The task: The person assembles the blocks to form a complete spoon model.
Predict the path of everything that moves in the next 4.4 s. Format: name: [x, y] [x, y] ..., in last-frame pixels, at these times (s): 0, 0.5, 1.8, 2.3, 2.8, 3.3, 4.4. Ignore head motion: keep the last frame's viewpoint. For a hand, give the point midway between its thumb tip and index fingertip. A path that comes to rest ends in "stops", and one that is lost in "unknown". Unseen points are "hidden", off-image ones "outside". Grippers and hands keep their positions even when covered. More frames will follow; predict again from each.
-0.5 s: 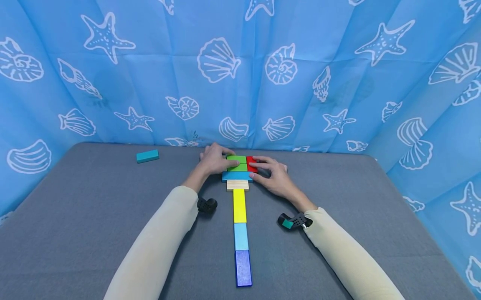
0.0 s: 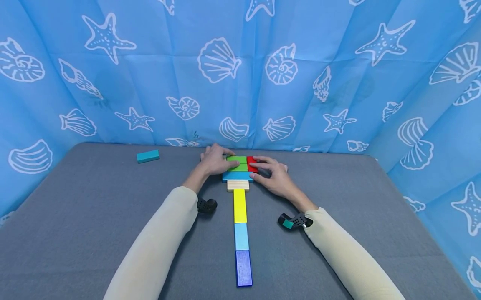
left hand: [241, 159] [232, 153] [168, 147] [154, 151] [155, 155] [156, 156] [156, 159]

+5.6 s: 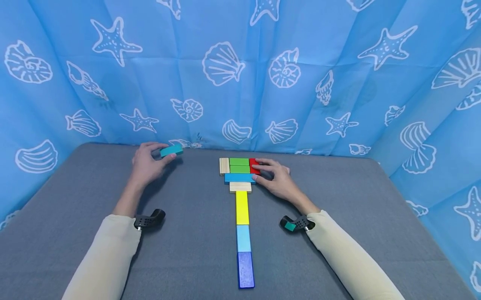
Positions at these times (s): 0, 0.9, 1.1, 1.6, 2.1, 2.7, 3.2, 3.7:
teal rectangular block: [171, 151] [219, 148] [227, 148] [237, 152] [239, 154] stops
left hand: [175, 151] [224, 147] [233, 147] [242, 150] [243, 152] [243, 153] [237, 151] [202, 151]

